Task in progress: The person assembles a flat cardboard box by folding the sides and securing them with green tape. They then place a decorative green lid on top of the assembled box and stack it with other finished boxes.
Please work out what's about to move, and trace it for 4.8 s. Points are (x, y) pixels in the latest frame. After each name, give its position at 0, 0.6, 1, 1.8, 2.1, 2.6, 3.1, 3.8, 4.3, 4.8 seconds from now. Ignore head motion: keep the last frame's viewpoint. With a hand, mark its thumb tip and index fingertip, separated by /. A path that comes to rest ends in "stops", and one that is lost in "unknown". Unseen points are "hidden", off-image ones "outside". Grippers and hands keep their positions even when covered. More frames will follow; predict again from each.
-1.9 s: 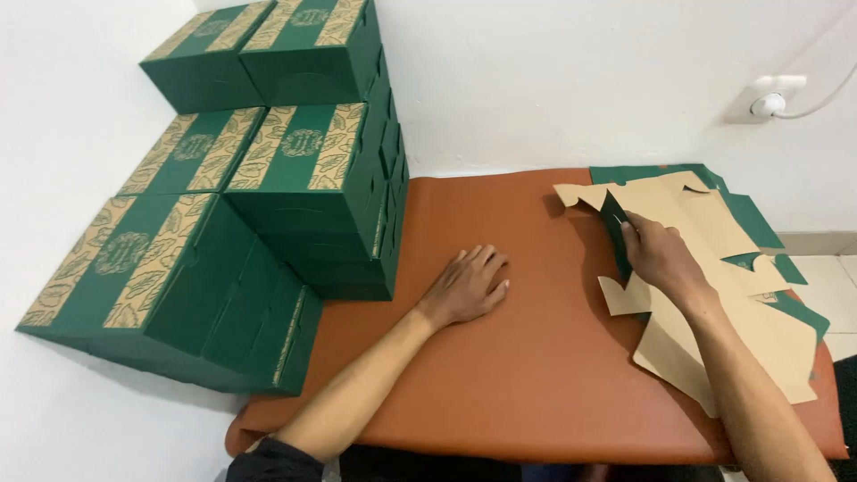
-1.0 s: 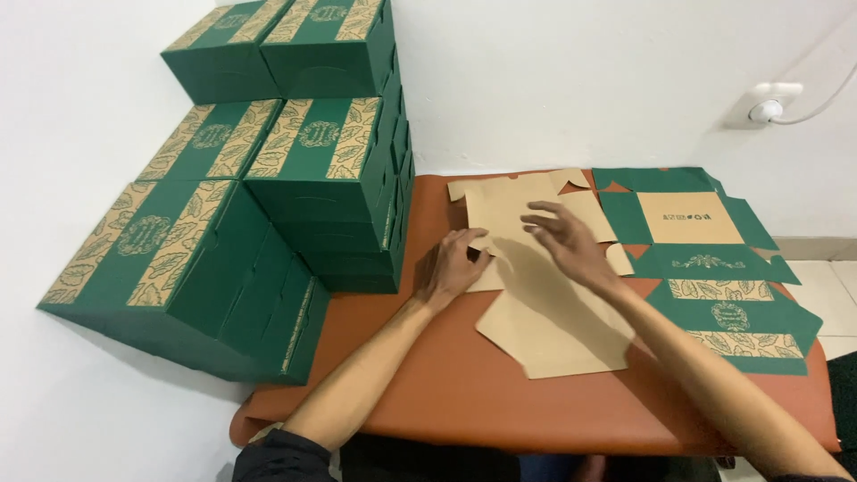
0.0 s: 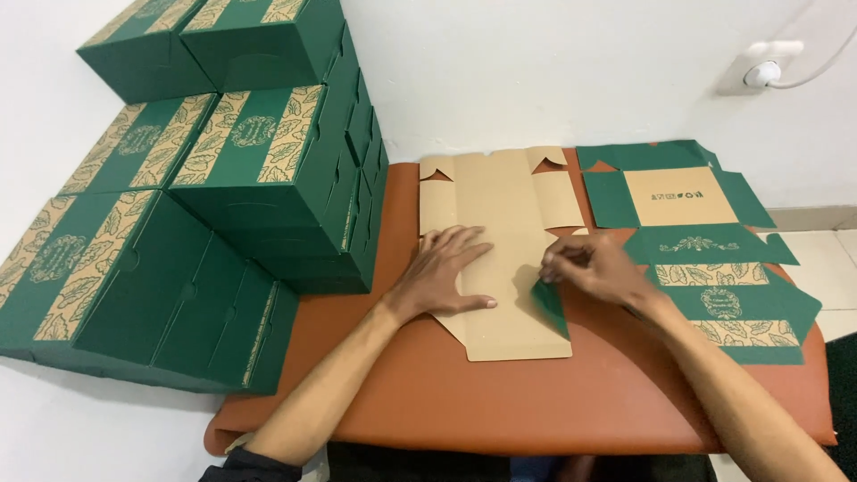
left hand: (493, 309)/(490, 251) (494, 312)/(527, 308) (495, 313)/(525, 310) (459, 262)/(471, 261) (464, 273)/(473, 260) (460, 303)/(456, 299) (465, 346)/(458, 336) (478, 331)/(451, 317) (493, 338)/(467, 330) (492, 349)/(470, 330)
right hand: (545, 262)/(541, 266) (551, 276)/(551, 272) (565, 329)/(564, 325) (506, 299)/(521, 297) (499, 311)/(494, 302) (499, 310)/(490, 301) (499, 312)/(490, 302) (543, 290)/(590, 295) (520, 339)/(557, 323) (550, 348)/(553, 327)

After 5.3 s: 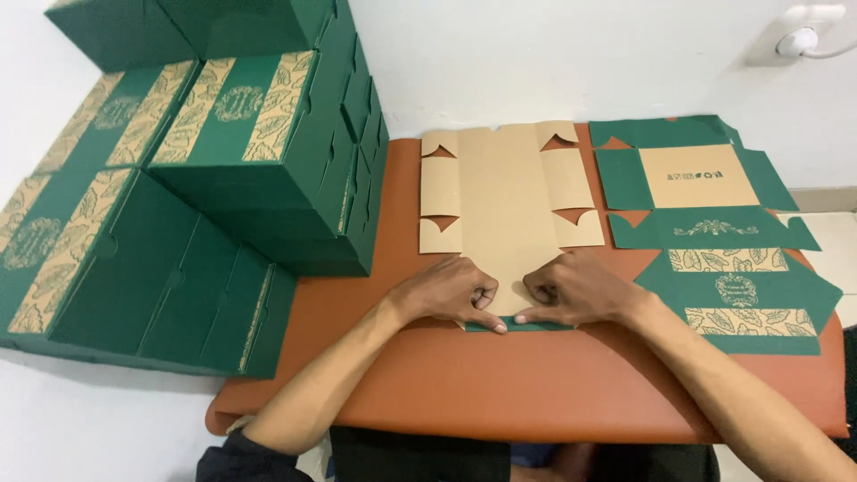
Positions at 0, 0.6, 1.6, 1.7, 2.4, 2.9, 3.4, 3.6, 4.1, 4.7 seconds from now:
left hand: (496, 335)/(472, 311) (501, 292)/(509, 252) (505, 299)/(515, 249) (504, 299)/(515, 250) (442, 221)/(427, 210) (456, 236)/(464, 215) (457, 234)/(461, 222) (459, 236)/(461, 229) (458, 256)/(457, 254) (480, 278)/(466, 233)
right hand: (519, 323)/(554, 302) (577, 212)/(576, 205) (557, 245)/(555, 243) (556, 253)/(549, 249) (522, 253)/(529, 247) (523, 252)/(495, 241) (528, 255)/(508, 255) (528, 255)/(507, 253) (530, 256)/(508, 253) (522, 253)/(504, 242)

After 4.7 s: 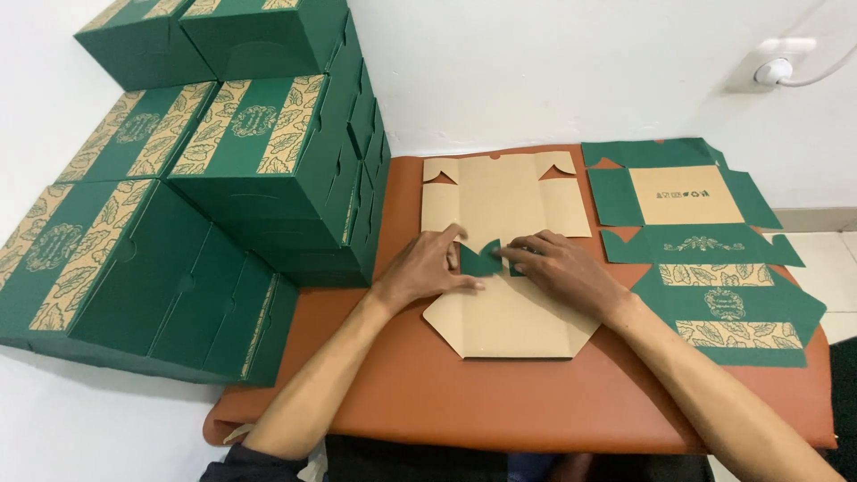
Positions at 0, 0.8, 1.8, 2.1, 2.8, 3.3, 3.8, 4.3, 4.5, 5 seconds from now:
green and tan cardboard box blank: (508, 252) (489, 237) (498, 244) (497, 226) (526, 223) (510, 242) stops
left hand: (479, 290)/(465, 247) (442, 226)/(460, 193) (445, 242)/(432, 196) (432, 231)/(430, 202) (470, 245)/(443, 189) (467, 250)/(464, 230) (503, 281)/(507, 241) (493, 265)/(507, 239) (499, 275)/(503, 241) (477, 251)/(457, 211)
right hand: (519, 266)/(501, 256) (588, 203)/(586, 174) (563, 257)/(533, 254) (571, 292)/(528, 242) (591, 213)/(599, 224) (551, 239)/(538, 232) (514, 270)/(514, 231) (517, 265)/(512, 230) (509, 276)/(511, 230) (530, 248)/(541, 212)

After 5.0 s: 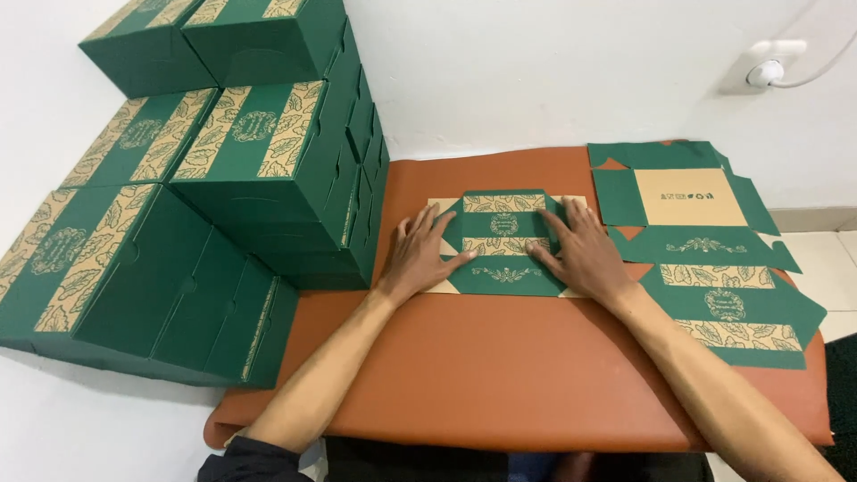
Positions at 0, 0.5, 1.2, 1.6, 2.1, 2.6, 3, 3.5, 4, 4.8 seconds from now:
green and tan cardboard box blank: (506, 244) (511, 236) (511, 262) (511, 268) (511, 266) (504, 278) (509, 276) (556, 251) (554, 256) (516, 252)
left hand: (474, 253)/(455, 213) (471, 249)/(447, 182) (470, 280)/(489, 258) (497, 293)/(502, 261) (504, 293)/(507, 260) (472, 300)/(479, 282) (479, 308)/(489, 280) (502, 316)/(515, 267) (483, 287)/(510, 253) (466, 265)/(495, 247)
right hand: (528, 250)/(538, 214) (542, 239)/(571, 167) (533, 275)/(535, 263) (519, 283)/(516, 269) (519, 275)/(517, 268) (538, 250)/(542, 212) (554, 238)/(554, 220) (631, 223)/(645, 235) (611, 229)/(636, 260) (548, 275)/(556, 230)

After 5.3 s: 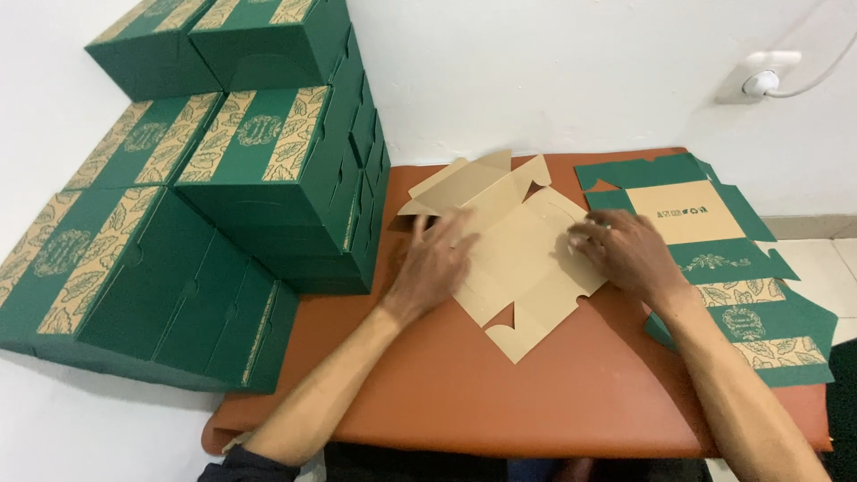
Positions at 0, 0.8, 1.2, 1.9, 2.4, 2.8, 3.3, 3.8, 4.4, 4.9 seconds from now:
flat green printed box blanks: (712, 262) (694, 249) stops
left hand: (465, 259)/(477, 237) (462, 300)/(471, 288) (481, 313)/(469, 272) (480, 307)/(468, 270) (467, 273)/(428, 294) (469, 295)/(467, 294) (460, 312)/(463, 295) (488, 341)/(482, 308) (493, 359)/(481, 320) (479, 290)/(486, 287)
right hand: (573, 243)/(573, 231) (598, 231)/(607, 212) (569, 258)/(594, 276) (552, 328)/(538, 319) (508, 311)/(506, 312) (504, 311)/(497, 300) (510, 314)/(502, 322) (516, 309)/(497, 302) (552, 317)/(583, 317) (553, 306)/(561, 307)

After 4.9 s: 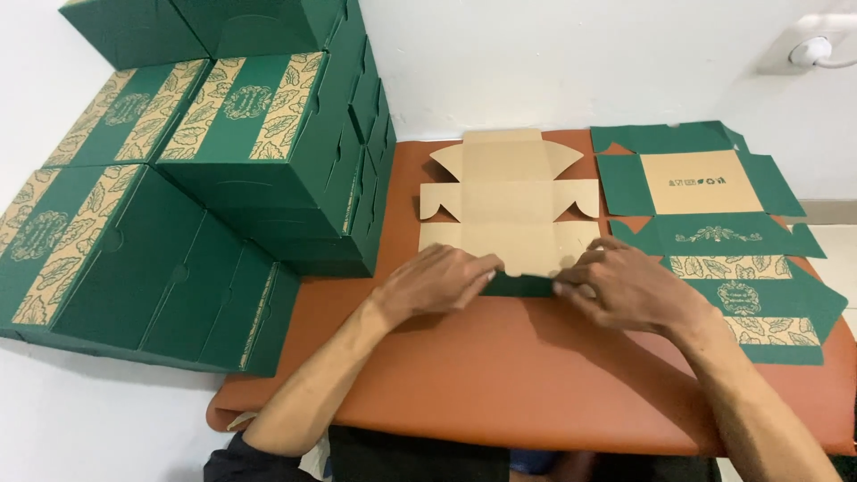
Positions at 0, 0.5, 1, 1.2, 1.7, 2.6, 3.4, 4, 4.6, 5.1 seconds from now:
green and tan cardboard box blank: (509, 222) (506, 218) (505, 217) (506, 216) (512, 236) stops
left hand: (484, 276)/(491, 273) (506, 278)/(517, 230) (509, 281)/(518, 239) (511, 279)/(517, 240) (525, 323)/(535, 286) (516, 294)/(537, 251) (514, 300)/(526, 271) (447, 231)/(453, 211) (432, 207)/(451, 199) (486, 261)/(493, 248)
right hand: (562, 295)/(571, 295) (519, 274)/(514, 233) (509, 285)/(518, 237) (549, 235)/(556, 246) (574, 224)/(567, 202) (550, 250)/(538, 240) (554, 284)/(549, 258) (525, 267)/(532, 252) stops

